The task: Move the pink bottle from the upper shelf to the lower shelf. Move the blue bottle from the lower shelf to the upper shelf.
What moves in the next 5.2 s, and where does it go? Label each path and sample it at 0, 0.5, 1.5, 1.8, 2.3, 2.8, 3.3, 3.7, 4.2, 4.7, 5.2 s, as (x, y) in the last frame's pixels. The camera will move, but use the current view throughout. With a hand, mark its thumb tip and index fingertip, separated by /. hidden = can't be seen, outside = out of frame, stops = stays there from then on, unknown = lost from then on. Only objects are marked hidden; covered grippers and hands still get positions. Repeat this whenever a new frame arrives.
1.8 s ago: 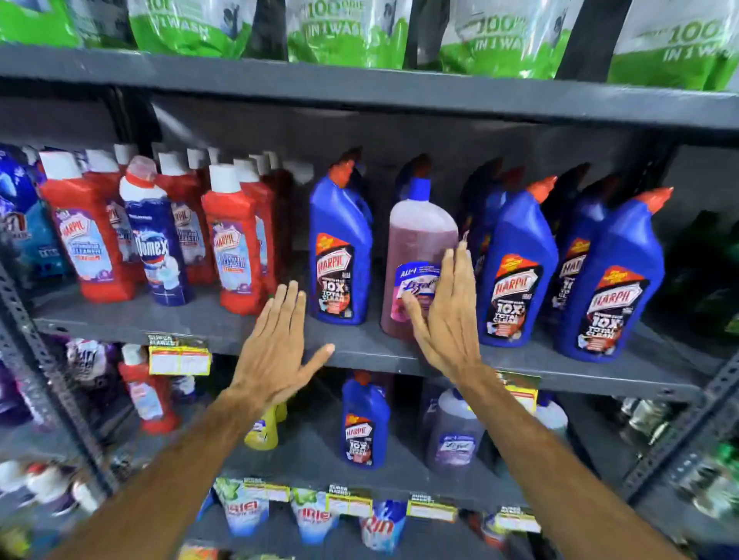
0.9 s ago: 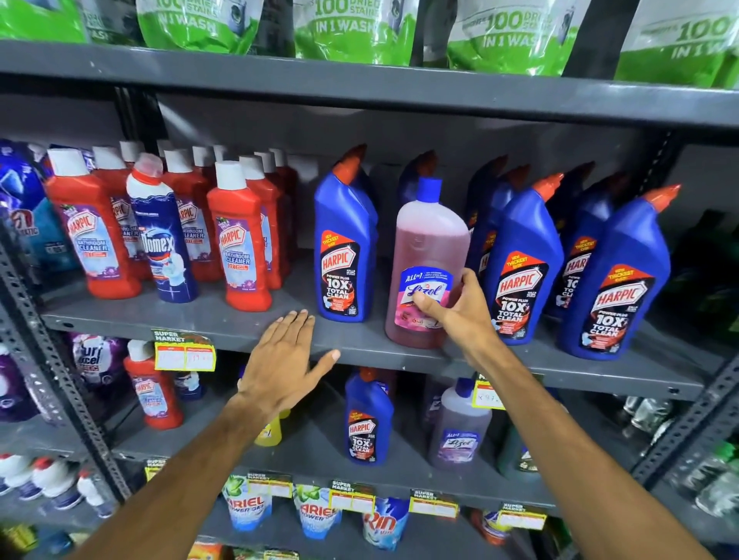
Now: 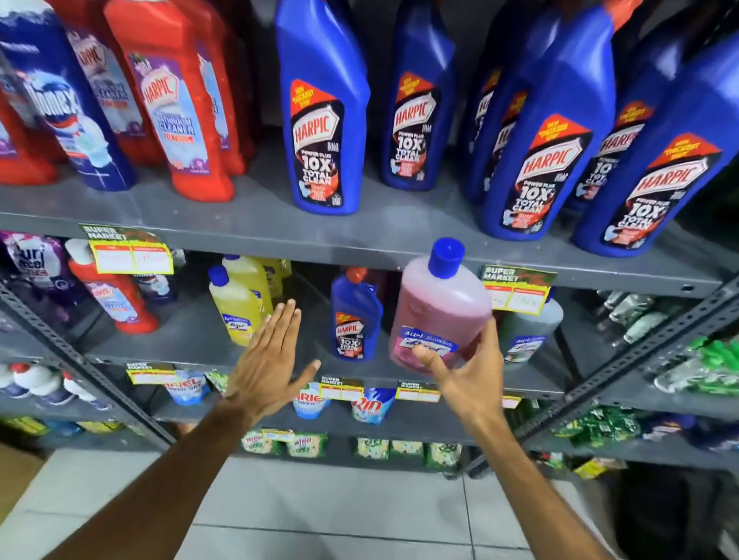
pink Lizol bottle: (439, 309) (410, 327) (402, 319) stops
blue Harpic bottle: (354, 315) (354, 315) (354, 315) (354, 315) (353, 314) (369, 324) (408, 213) (423, 141) stops
left hand: (316, 358)/(293, 312) (321, 370)/(300, 330) (326, 369)/(303, 332) (325, 368)/(303, 333) (325, 367)/(303, 332) (322, 377)/(296, 325) (315, 277)/(270, 197) (325, 238)/(273, 178) (330, 239)/(281, 186) stops
right hand: (412, 349)/(460, 308) (391, 351)/(425, 333) (399, 347)/(429, 337) (355, 317)/(382, 289) (338, 318)/(360, 289) (354, 333)/(373, 299) (381, 205)/(423, 135) (406, 91)/(449, 41) (404, 89)/(435, 50) (401, 202)/(434, 159) (403, 205)/(426, 173)

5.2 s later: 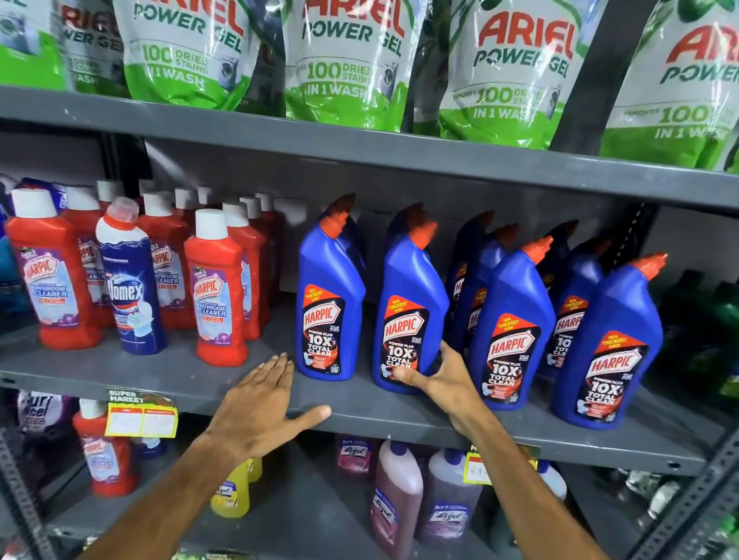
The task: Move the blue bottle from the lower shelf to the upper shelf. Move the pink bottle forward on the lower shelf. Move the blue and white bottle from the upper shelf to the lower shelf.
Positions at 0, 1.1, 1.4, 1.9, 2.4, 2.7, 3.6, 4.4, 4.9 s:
pink Lizol bottle: (396, 499) (396, 499) (394, 484) (365, 473) (355, 471) (354, 470) (357, 475) stops
left hand: (326, 407)/(288, 353) outside/(285, 510) outside/(289, 502) outside/(291, 501) (312, 559)/(292, 501) outside/(293, 502) outside/(295, 498) (161, 506)/(111, 434) (30, 414)/outside
right hand: (392, 376)/(412, 346) (390, 519)/(424, 495) (379, 518)/(409, 505) (350, 516)/(378, 489) (343, 526)/(362, 496) (343, 525)/(361, 495) (359, 531)/(391, 491) (224, 444)/(226, 409) (106, 350)/(138, 308)

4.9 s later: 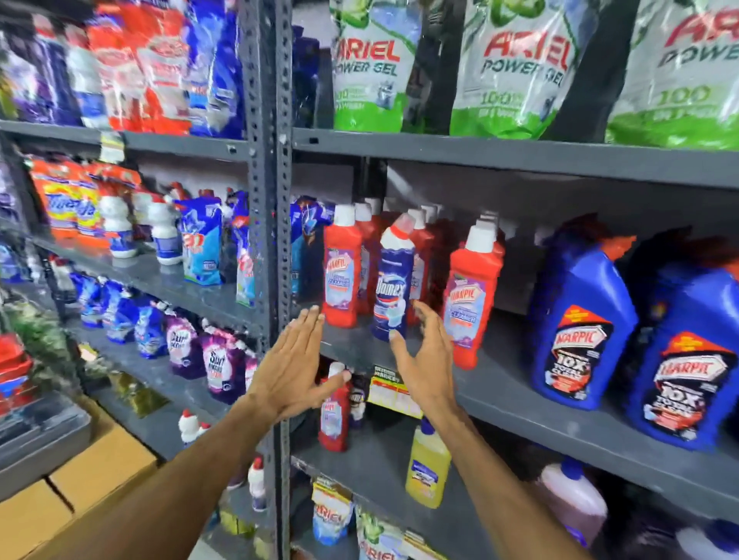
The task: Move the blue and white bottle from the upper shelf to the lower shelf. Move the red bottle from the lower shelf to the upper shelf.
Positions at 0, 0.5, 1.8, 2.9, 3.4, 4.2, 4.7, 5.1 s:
blue and white Domex bottle: (394, 281) (400, 280) (350, 351) (375, 413) (374, 409) (363, 411) stops
left hand: (346, 372)/(317, 315) (341, 361)/(320, 318) (312, 439)/(295, 388) (334, 473)/(311, 439) (335, 475)/(311, 442) (334, 476)/(312, 439) (327, 474)/(304, 436) (300, 454)/(284, 401)
right hand: (393, 335)/(414, 304) (381, 316)/(405, 298) (330, 396)/(351, 373) (363, 449)/(378, 436) (364, 442)/(381, 430) (320, 422)/(348, 406) (322, 426)/(346, 411) (308, 431)/(325, 410)

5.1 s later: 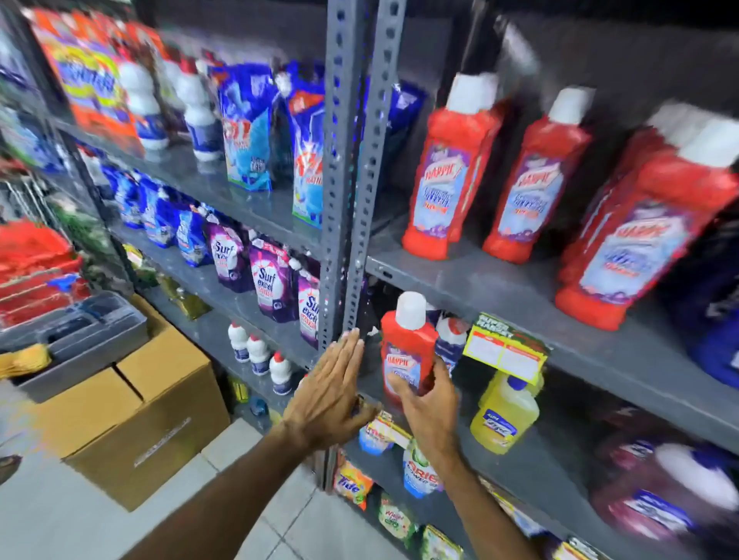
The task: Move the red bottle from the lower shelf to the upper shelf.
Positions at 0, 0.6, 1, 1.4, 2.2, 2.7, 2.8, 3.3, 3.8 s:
red Harpic bottle: (406, 352) (479, 243) (499, 211) (508, 206) (502, 207) (502, 206) (502, 206) (505, 208) (508, 204)
left hand: (378, 400)/(357, 340) (420, 312)/(393, 244) (425, 309)/(398, 250) (429, 305)/(400, 250) stops
right hand: (388, 378)/(408, 356) (456, 262)/(488, 240) (479, 230)/(509, 216) (487, 221)/(519, 207) (471, 264)/(499, 238) (469, 263)/(500, 238) (470, 263)/(500, 239) (473, 265)/(504, 239) (476, 269)/(526, 236)

